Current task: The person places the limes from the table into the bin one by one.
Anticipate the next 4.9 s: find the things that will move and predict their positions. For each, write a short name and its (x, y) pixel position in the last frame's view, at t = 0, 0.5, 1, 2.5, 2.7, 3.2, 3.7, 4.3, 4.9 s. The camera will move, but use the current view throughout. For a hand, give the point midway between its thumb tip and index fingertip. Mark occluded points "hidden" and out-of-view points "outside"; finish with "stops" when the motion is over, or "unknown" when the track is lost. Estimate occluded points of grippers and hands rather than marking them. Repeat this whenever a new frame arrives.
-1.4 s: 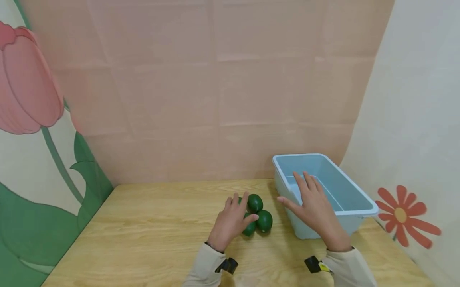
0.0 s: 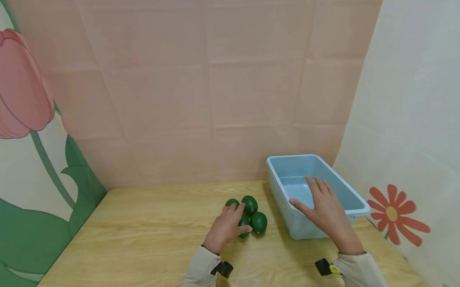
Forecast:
dark green lime: (243, 226) (243, 226) (243, 226) (244, 224) (244, 224) (244, 223) (245, 220) (246, 217) hidden
right hand: (307, 189) (312, 190) (315, 190) (336, 189) (339, 190) stops

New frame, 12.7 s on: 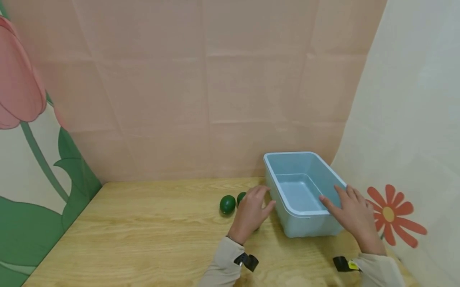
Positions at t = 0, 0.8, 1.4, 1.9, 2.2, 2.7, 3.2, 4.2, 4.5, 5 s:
left hand: (281, 196) (279, 199) (276, 203) (275, 207) (274, 209) (272, 213) (271, 217) (269, 221) stops

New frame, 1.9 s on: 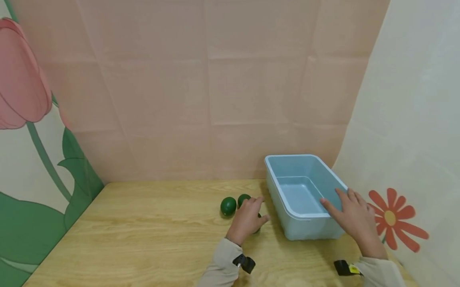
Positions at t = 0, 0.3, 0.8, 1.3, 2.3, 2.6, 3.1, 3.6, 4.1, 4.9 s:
left hand: (276, 208) (275, 211) (272, 215) (271, 219) (270, 222) (269, 223) (270, 224) (270, 223) (271, 221) (273, 218)

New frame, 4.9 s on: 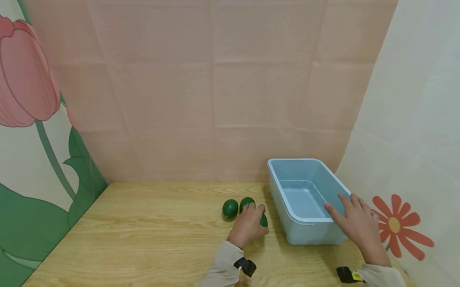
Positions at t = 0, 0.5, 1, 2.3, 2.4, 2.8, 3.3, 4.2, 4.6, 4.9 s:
dark green lime: (262, 220) (262, 219) (263, 217) (264, 214) (264, 213) (264, 213) (264, 211) (265, 210) stops
left hand: (275, 222) (275, 220) (276, 218) (277, 213) (277, 213) (277, 213) (277, 211) (277, 209) (276, 206) (276, 204)

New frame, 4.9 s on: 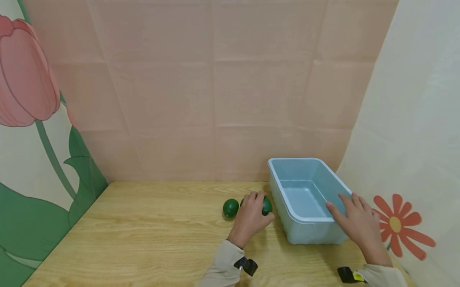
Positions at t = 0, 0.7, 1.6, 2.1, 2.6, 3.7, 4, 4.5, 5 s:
dark green lime: (265, 206) (266, 204) (269, 200) (270, 197) (271, 197) (275, 196) (277, 196) (281, 197) (284, 199)
left hand: (277, 204) (278, 202) (282, 197) (283, 195) (283, 194) (286, 195) (289, 196) (292, 197) (295, 198)

